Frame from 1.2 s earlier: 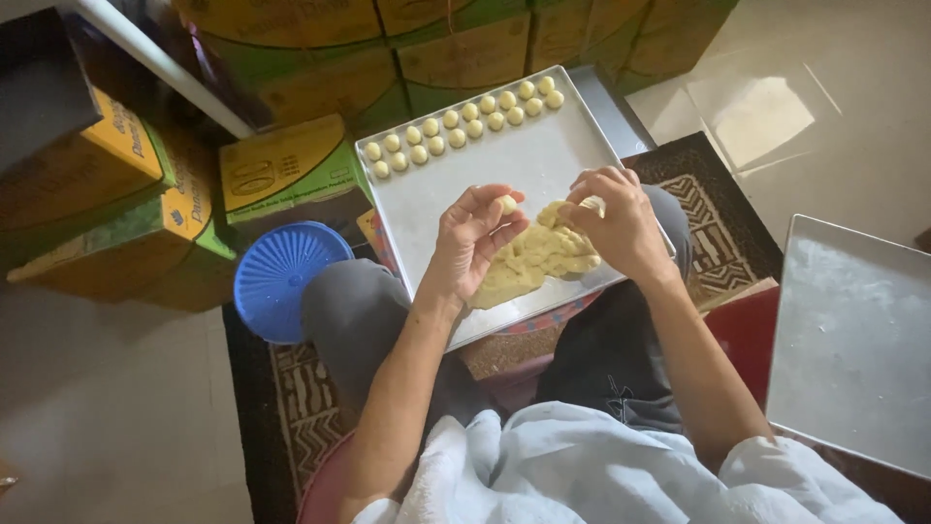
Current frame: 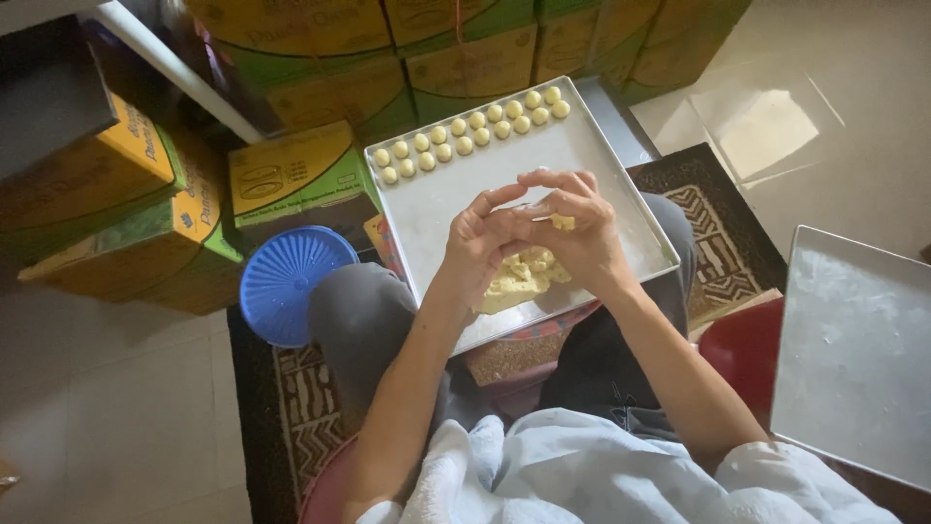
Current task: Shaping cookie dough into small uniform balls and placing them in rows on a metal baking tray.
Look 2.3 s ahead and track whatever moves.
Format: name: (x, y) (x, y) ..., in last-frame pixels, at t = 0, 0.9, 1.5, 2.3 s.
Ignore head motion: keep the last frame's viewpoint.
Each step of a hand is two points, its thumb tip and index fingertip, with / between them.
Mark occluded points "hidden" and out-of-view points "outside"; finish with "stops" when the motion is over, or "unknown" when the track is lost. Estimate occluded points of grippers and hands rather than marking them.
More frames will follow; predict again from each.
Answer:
left hand: (516, 221)/(520, 187) (424, 183)/(492, 153) (414, 188)/(482, 155) (418, 190)/(489, 160)
right hand: (515, 228)/(522, 214) (477, 264)/(464, 222) (455, 326)/(429, 258) (454, 307)/(438, 239)

